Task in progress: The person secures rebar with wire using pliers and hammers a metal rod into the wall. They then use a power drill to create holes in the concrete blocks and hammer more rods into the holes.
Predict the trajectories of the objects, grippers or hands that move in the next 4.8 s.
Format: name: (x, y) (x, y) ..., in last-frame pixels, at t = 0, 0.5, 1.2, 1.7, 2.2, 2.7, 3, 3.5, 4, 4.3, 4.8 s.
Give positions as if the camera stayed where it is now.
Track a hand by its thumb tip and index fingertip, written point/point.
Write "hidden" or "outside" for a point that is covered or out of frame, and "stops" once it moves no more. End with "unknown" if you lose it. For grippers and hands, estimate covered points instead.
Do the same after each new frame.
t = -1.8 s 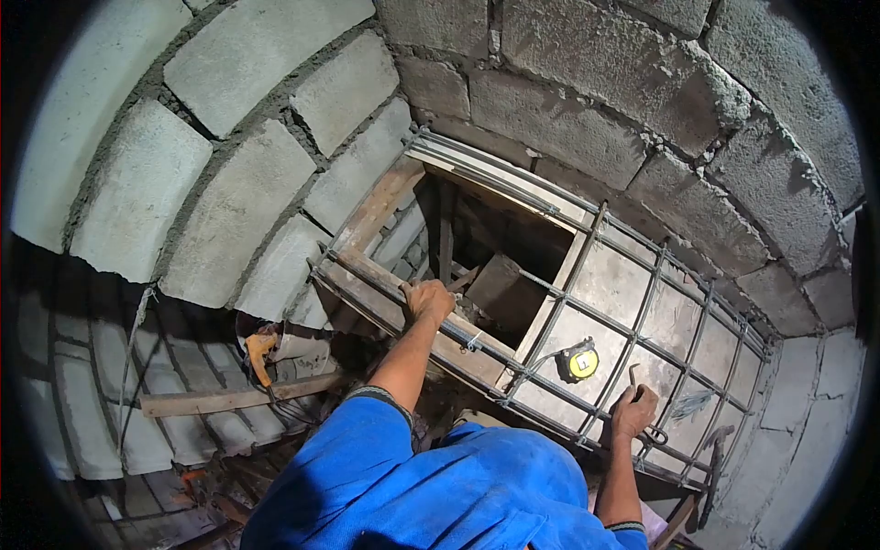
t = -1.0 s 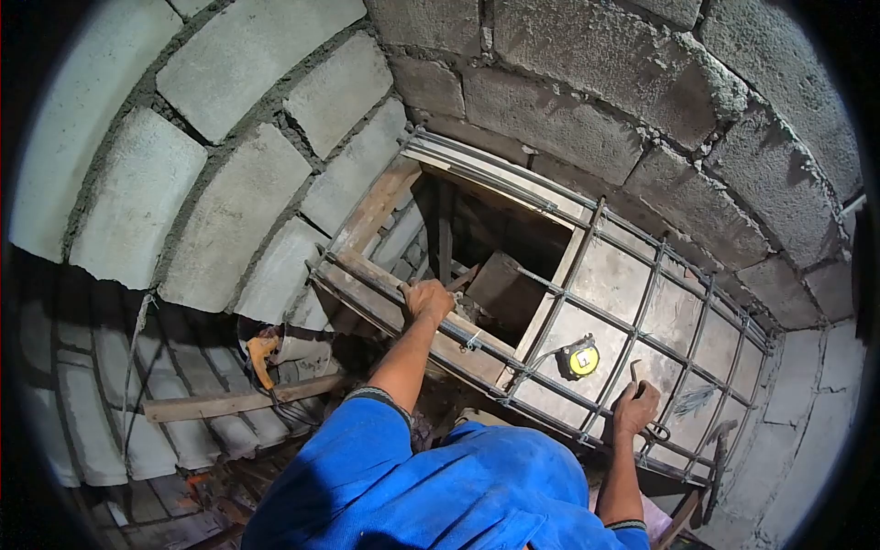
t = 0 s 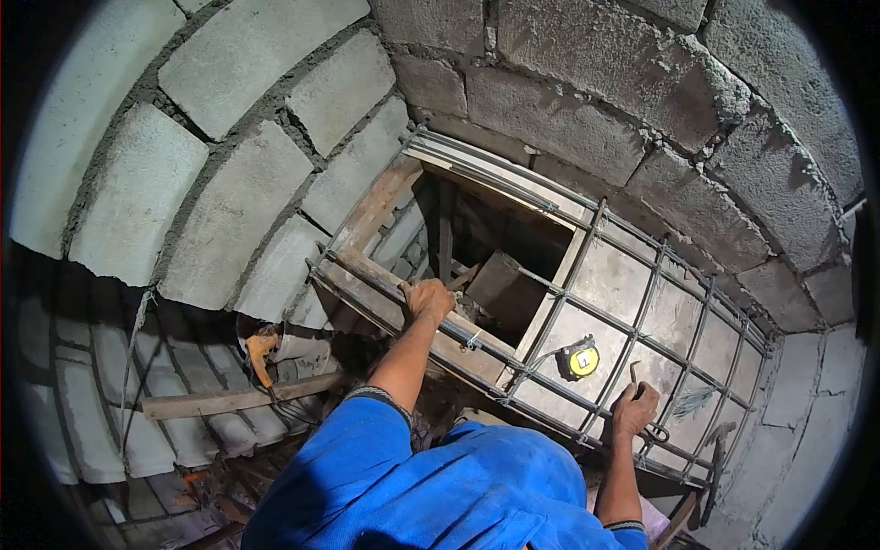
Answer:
left hand: (452, 293)/(435, 294) (448, 295)/(436, 293) (452, 294)/(434, 294) (454, 299)/(433, 297) (452, 300)/(435, 299) (446, 294)/(434, 294) (449, 294)/(435, 293) (449, 290)/(436, 289) (455, 288)/(438, 287) (454, 288)/(438, 287) (455, 286)/(445, 275)
right hand: (633, 387)/(643, 385) (633, 388)/(642, 386) (633, 388)/(644, 385) (633, 390)/(642, 386) (633, 388)/(642, 386) (633, 386)/(643, 384) (634, 386)/(644, 384) (634, 384)/(644, 384) (634, 387)/(641, 387) (637, 387)/(642, 388) (661, 400)/(668, 399)

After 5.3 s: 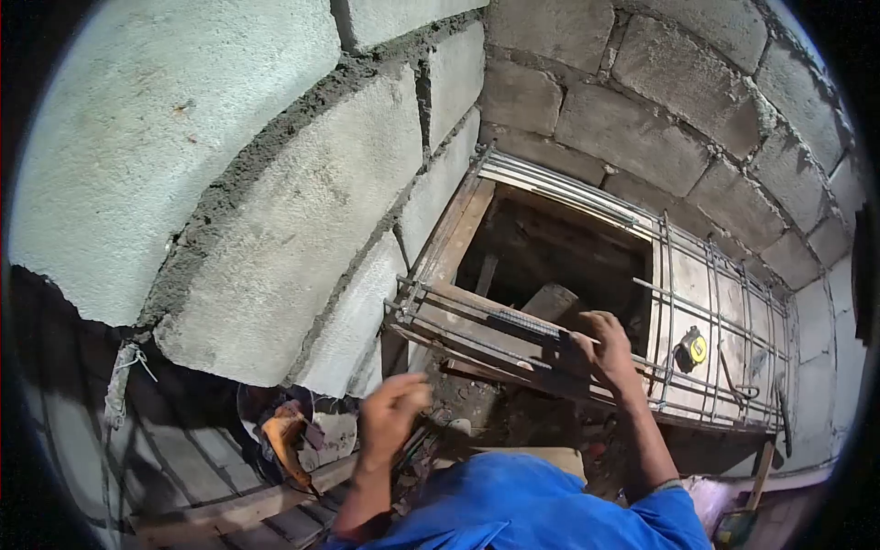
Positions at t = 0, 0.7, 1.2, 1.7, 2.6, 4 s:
left hand: (423, 394)/(420, 378) (299, 433)/(280, 422) (327, 431)/(320, 423) (274, 429)/(267, 426) (518, 328)/(508, 290) (506, 464)/(483, 453)
right hand: (576, 335)/(586, 315) (556, 340)/(566, 327) (557, 340)/(565, 326) (554, 340)/(565, 326) (721, 351)/(713, 353) (790, 422)/(795, 421)

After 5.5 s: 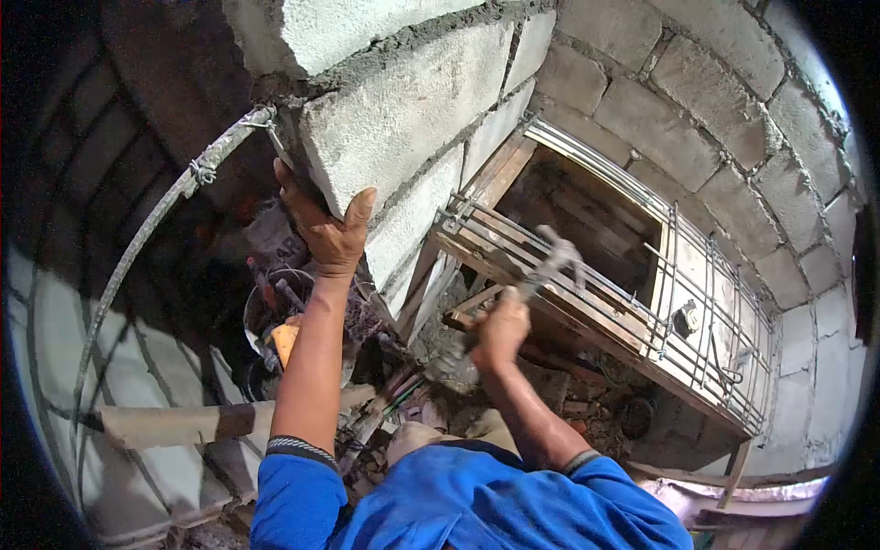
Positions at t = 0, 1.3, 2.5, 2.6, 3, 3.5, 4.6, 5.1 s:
claw hammer: (532, 282) (517, 244) (557, 150) (582, 151) (717, 221) (714, 285) (721, 296) (721, 296)
left hand: (377, 191)/(281, 164) (376, 196)/(289, 169) (319, 274)/(303, 266) (309, 276)/(290, 264) (315, 355)/(293, 343) (289, 259)/(259, 250) (302, 331)/(290, 324) (306, 340)/(302, 319)
right hand: (505, 287)/(497, 300) (497, 248)/(489, 260) (561, 137)/(551, 142) (585, 141)/(573, 147) (719, 247)/(727, 242) (719, 306)/(725, 308) (742, 323)/(741, 315) (694, 306)/(690, 300)

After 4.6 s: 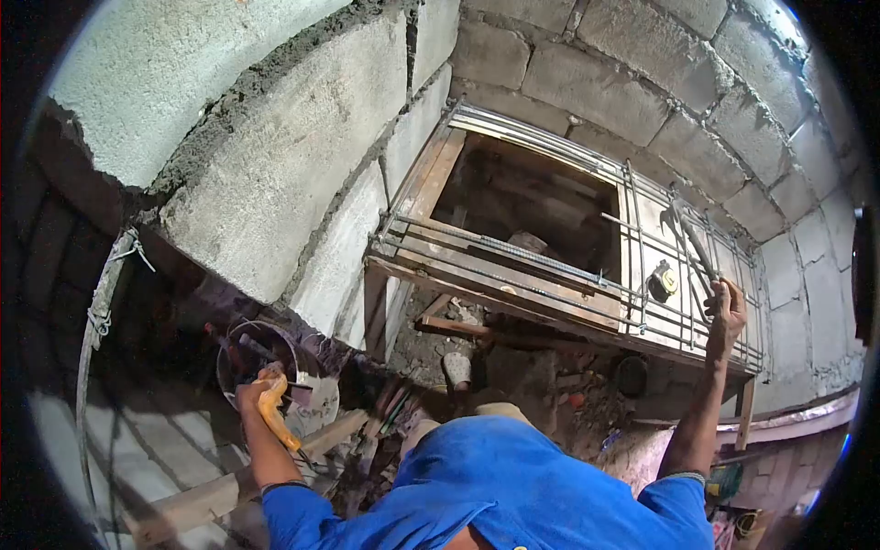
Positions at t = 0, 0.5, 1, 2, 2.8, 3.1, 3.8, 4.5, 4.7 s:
yellow power drill: (272, 399) (269, 392) (253, 420) (330, 427) (457, 173) (457, 159) (455, 155) (450, 151) (459, 144)
left hand: (274, 383)/(262, 379) (281, 392)/(272, 371) (248, 420)/(230, 401) (340, 487)/(278, 431) (485, 180)/(480, 181) (489, 167)/(481, 167) (493, 172)/(482, 171) (484, 170)/(474, 172) (494, 165)/(484, 166)
right hand: (724, 286)/(721, 276) (668, 280)/(662, 274) (664, 270)/(656, 264) (405, 393)/(368, 369) (455, 141)/(455, 165) (454, 133)/(453, 151) (461, 123)/(449, 139) stops

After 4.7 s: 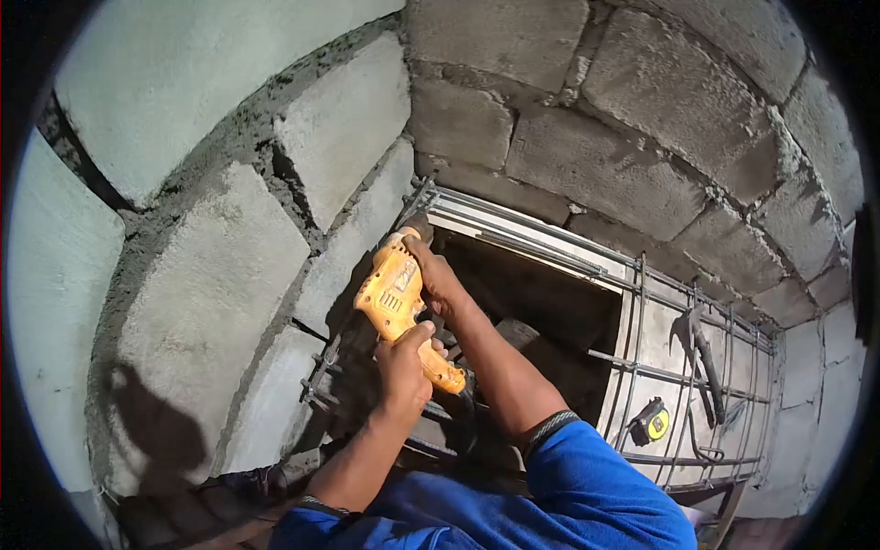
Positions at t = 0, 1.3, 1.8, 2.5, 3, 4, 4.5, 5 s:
yellow power drill: (393, 286) (413, 281) (426, 274) (403, 277) (396, 276) (399, 278) (395, 273) (393, 272)
left hand: (430, 328)/(421, 322) (445, 305)/(446, 300) (435, 300)/(446, 279) (409, 302)/(423, 281) (402, 298)/(421, 281) (400, 300)/(425, 280) (395, 291)/(420, 276) (393, 291)/(417, 276)
right hand: (409, 240)/(393, 257) (461, 372)/(450, 306) (445, 338)/(467, 293) (436, 340)/(446, 291) (429, 335)/(435, 289) (432, 343)/(436, 295) (427, 335)/(432, 286) (421, 332)/(425, 287)

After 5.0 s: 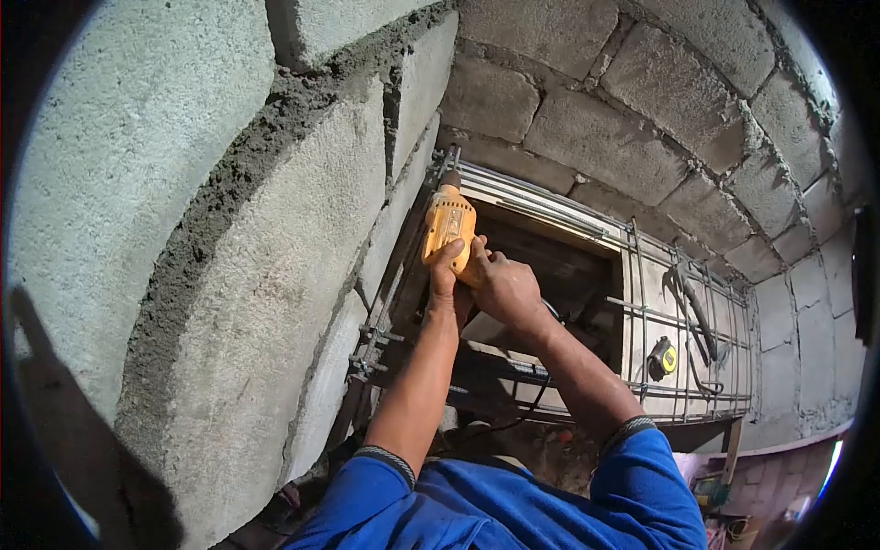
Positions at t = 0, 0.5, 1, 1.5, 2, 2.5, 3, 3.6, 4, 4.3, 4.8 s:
yellow power drill: (450, 228) (453, 228) (453, 226) (458, 220) (460, 215) stops
left hand: (460, 243)/(469, 232) (465, 241)/(474, 232) (462, 237)/(469, 227) (466, 232)/(475, 223) (469, 227)/(477, 219) (474, 226)/(478, 217) stops
right hand: (479, 285)/(481, 241) (484, 279)/(486, 240) (482, 277)/(484, 240) (486, 270)/(487, 233) (487, 265)/(488, 229) (491, 264)/(492, 229) (492, 264)/(495, 230) (492, 265)/(496, 229) (492, 265)/(495, 231) (491, 262)/(491, 226) (497, 259)/(496, 228)

